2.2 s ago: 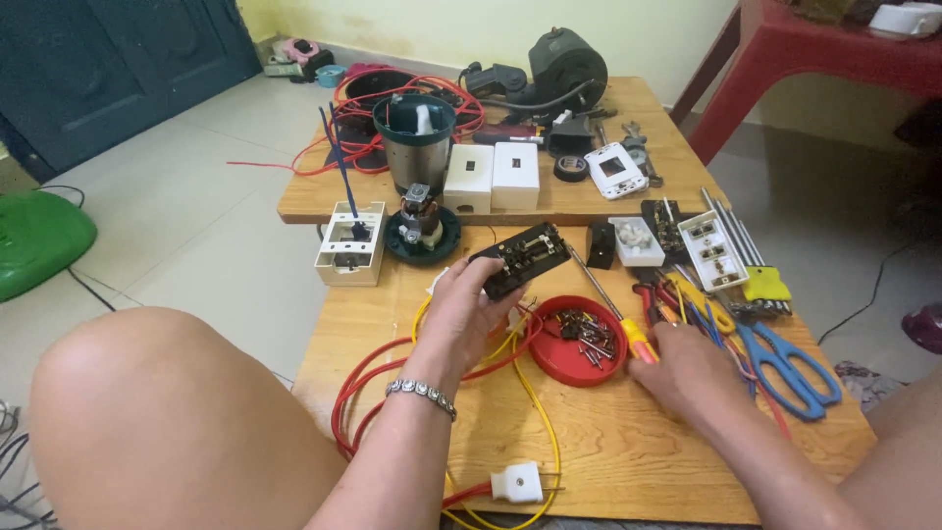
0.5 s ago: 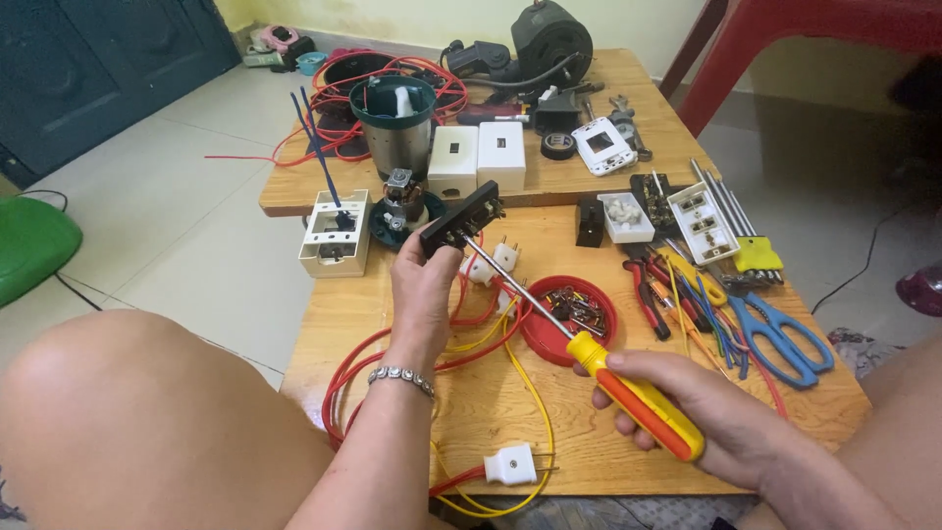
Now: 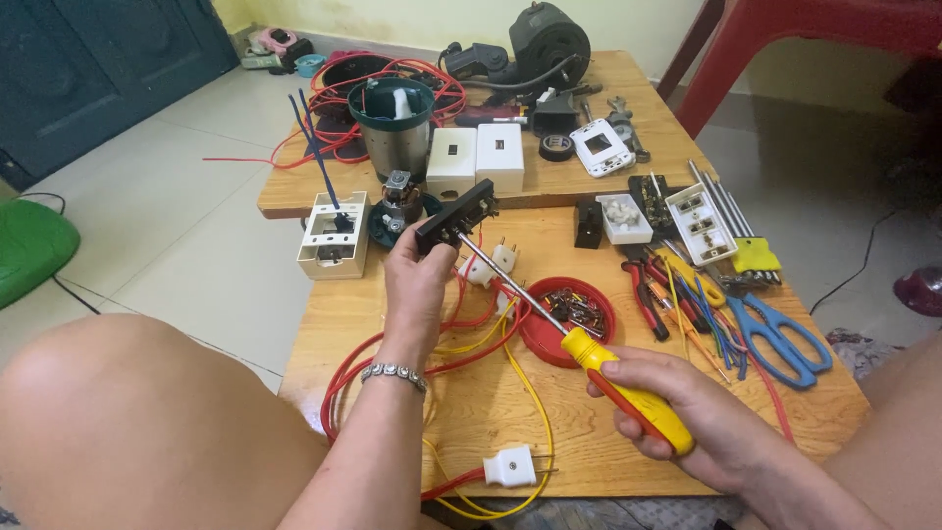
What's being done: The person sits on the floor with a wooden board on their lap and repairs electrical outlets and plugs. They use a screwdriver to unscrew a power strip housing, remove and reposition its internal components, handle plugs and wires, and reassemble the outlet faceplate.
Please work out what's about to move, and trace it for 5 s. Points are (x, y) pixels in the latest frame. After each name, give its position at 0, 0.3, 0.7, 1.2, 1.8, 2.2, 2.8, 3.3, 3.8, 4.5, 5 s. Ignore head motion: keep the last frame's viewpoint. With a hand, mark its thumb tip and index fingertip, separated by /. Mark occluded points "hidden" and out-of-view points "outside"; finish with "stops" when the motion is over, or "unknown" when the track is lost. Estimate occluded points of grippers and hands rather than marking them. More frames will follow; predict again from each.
black socket housing with metal contacts: (455, 218) (454, 222) (454, 222) (472, 222) (499, 230) (513, 231) (499, 230) (501, 228) (509, 232) (524, 240) (523, 235)
yellow and red screwdriver: (583, 349) (586, 348) (582, 350) (589, 368) (613, 387) (612, 395) (613, 395) (614, 394) (615, 396) (631, 409) (630, 402)
left hand: (447, 249)/(449, 222) (448, 252)/(452, 227) (447, 255)/(450, 229) (463, 253)/(463, 226) (488, 262)/(490, 240) (500, 263)/(503, 235) (480, 257)/(487, 246) (483, 261)/(492, 245) (495, 265)/(501, 252) (508, 269)/(514, 258) (505, 264)/(511, 254)
right hand: (612, 362)/(589, 377) (602, 384)/(595, 347) (599, 376)/(587, 352) (585, 406)/(571, 378) (608, 348)/(570, 374) (589, 382)/(587, 381) (592, 360)/(575, 377) (591, 356)/(574, 378) (600, 359)/(558, 372) (601, 376)/(589, 389) (598, 353)/(573, 372)

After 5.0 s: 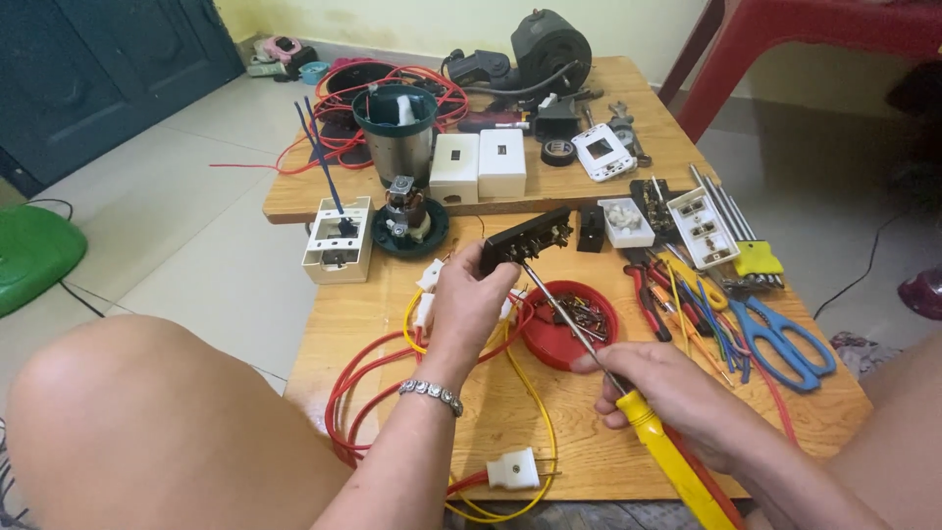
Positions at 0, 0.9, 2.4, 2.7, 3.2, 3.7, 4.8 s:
black socket housing with metal contacts: (525, 240) (539, 244) (520, 253) (550, 275) (579, 263) (575, 246) (546, 252)
yellow and red screwdriver: (633, 405) (642, 413) (556, 274) stops
left hand: (508, 268)/(514, 259) (517, 278)/(526, 266) (490, 253)/(490, 263) (527, 268)/(523, 278) (522, 314)/(512, 305) (519, 280)/(521, 273) (508, 264)/(511, 255)
right hand: (601, 357)/(576, 375) (605, 353)/(585, 373) (594, 281)/(590, 271) (577, 266)/(593, 248) (623, 267)/(616, 260) (613, 262)/(609, 257) (590, 276)/(577, 272)

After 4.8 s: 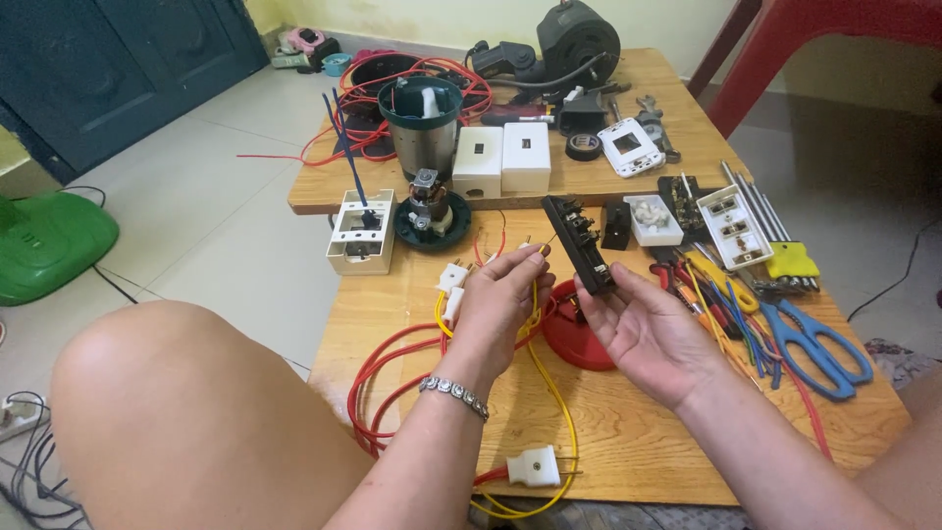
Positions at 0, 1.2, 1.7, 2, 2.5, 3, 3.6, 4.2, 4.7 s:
black socket housing with metal contacts: (577, 244) (563, 256) (561, 261) (556, 265) (574, 288) (573, 289) (577, 288) (568, 283) (561, 274)
left hand: (538, 255)/(540, 246) (540, 258)/(542, 244) (529, 245)/(533, 253) (535, 251)/(537, 263) (569, 276)/(564, 284) (564, 271)/(562, 284) (571, 275)/(564, 285) (562, 273)/(557, 284) (562, 267)/(554, 277)
right hand: (623, 270)/(608, 265) (612, 278)/(595, 277) (604, 282)/(590, 276) (591, 285)/(579, 274) (603, 258)/(598, 241) (602, 262)/(597, 258) (603, 255)/(599, 259) (594, 271)/(596, 272) (582, 270)/(588, 275)

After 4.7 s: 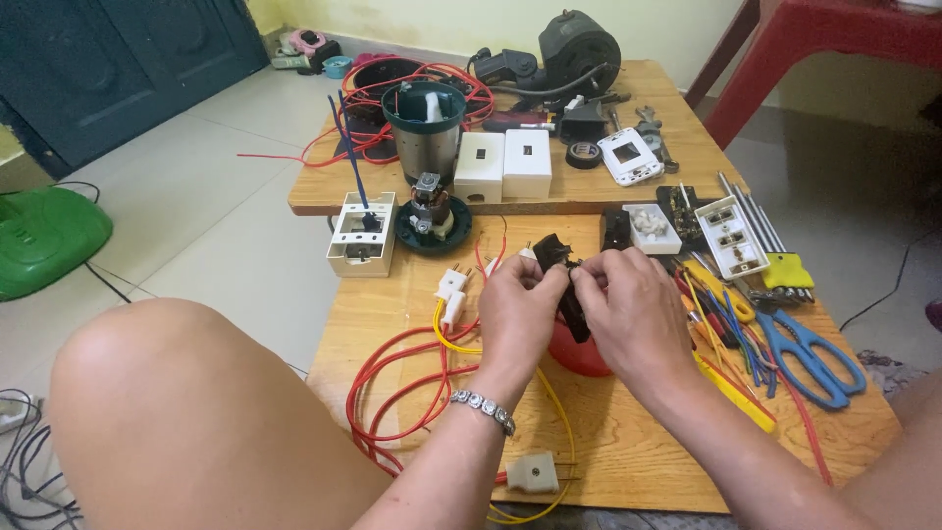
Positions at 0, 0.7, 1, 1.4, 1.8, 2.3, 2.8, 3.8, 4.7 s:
black socket housing with metal contacts: (561, 280) (578, 278) (589, 272) (594, 273) (592, 275) (590, 278) (585, 281) stops
left hand: (563, 273)/(554, 283) (565, 260)/(558, 271) (561, 260)/(543, 255) (583, 275)/(573, 252) (575, 274)/(570, 255) (568, 276)/(564, 257) (571, 279)/(565, 266) (558, 277)/(556, 279) (556, 275)/(554, 288)
right hand: (582, 277)/(587, 281) (612, 272)/(596, 282) (620, 273)/(611, 272) (619, 267)/(613, 269) (616, 270)/(609, 274) (610, 275)/(605, 279) (607, 281)/(601, 284) (603, 288)/(597, 292) (607, 283)/(598, 276)

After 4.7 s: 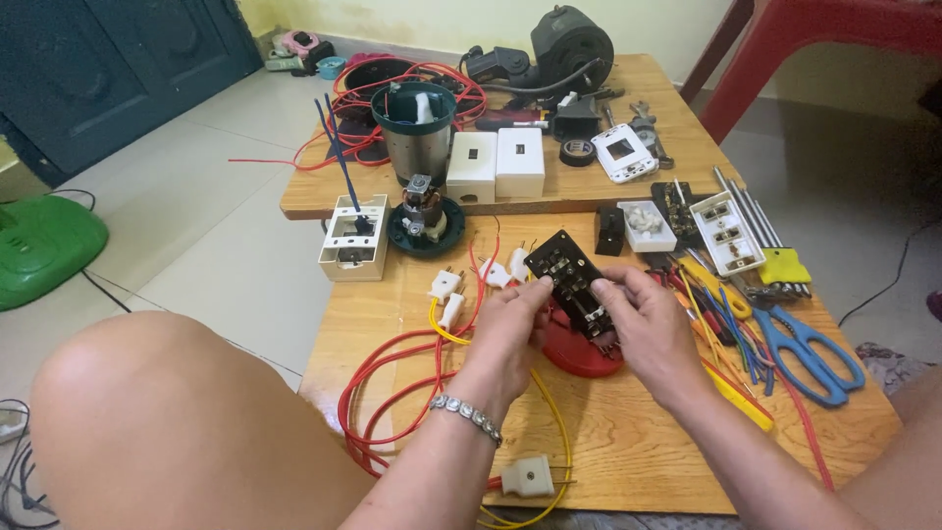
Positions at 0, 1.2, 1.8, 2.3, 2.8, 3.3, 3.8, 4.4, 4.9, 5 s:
black socket housing with metal contacts: (573, 286) (496, 245) (493, 256) (494, 255) (494, 255) (496, 255) stops
yellow and red screwdriver: (727, 389) (673, 362) (650, 324) (618, 390) (617, 390) (615, 391) (612, 386) stops
yellow wire with white plug: (431, 317) (408, 313) stops
red wire with white plug: (450, 314) hidden hidden (452, 260) stops
left hand: (549, 278)/(547, 291) (476, 251)/(459, 249) (477, 264)/(479, 255) (476, 269)/(480, 256) (480, 269)/(483, 258) (483, 268)/(488, 258) (485, 264)/(490, 254) (486, 265)/(487, 256) stops
right hand: (600, 285)/(592, 278) (671, 347)/(679, 334) (669, 332)/(655, 339) (624, 429)/(624, 389) (618, 423)/(625, 386) (638, 403)/(628, 385) (644, 382)/(616, 411) (631, 388)/(619, 411) (619, 414)/(617, 397) (638, 392)/(611, 401)

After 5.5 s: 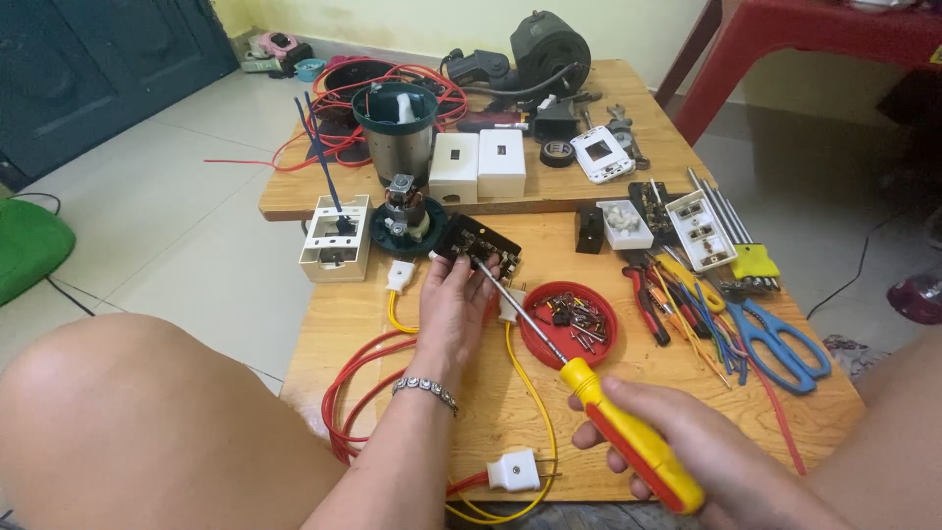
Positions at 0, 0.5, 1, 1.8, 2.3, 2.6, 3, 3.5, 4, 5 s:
black socket housing with metal contacts: (478, 246) (481, 246) (483, 244) (478, 241) (478, 241) (470, 238) (477, 239) (479, 238) (477, 242) (500, 264)
yellow and red screwdriver: (580, 378) (584, 373) (584, 373) (577, 371) (578, 368) (569, 372) (571, 372) (577, 367) (614, 338) (623, 316)
left hand: (463, 259)/(466, 250) (465, 259)/(468, 250) (469, 259)/(474, 248) (463, 255)/(463, 249) (462, 254)/(464, 242) (455, 254)/(457, 240) (460, 252)/(461, 243) (462, 250)/(461, 244) (456, 245)/(453, 244) (472, 240)/(480, 247)
right hand: (615, 379)/(581, 407) (619, 375)/(587, 395) (623, 366)/(580, 397) (591, 388)/(572, 394) (610, 359)/(554, 387) (571, 410)/(564, 364) (597, 370)/(567, 378) (608, 361)/(577, 401) (632, 342)/(606, 343) (618, 331)/(627, 297)

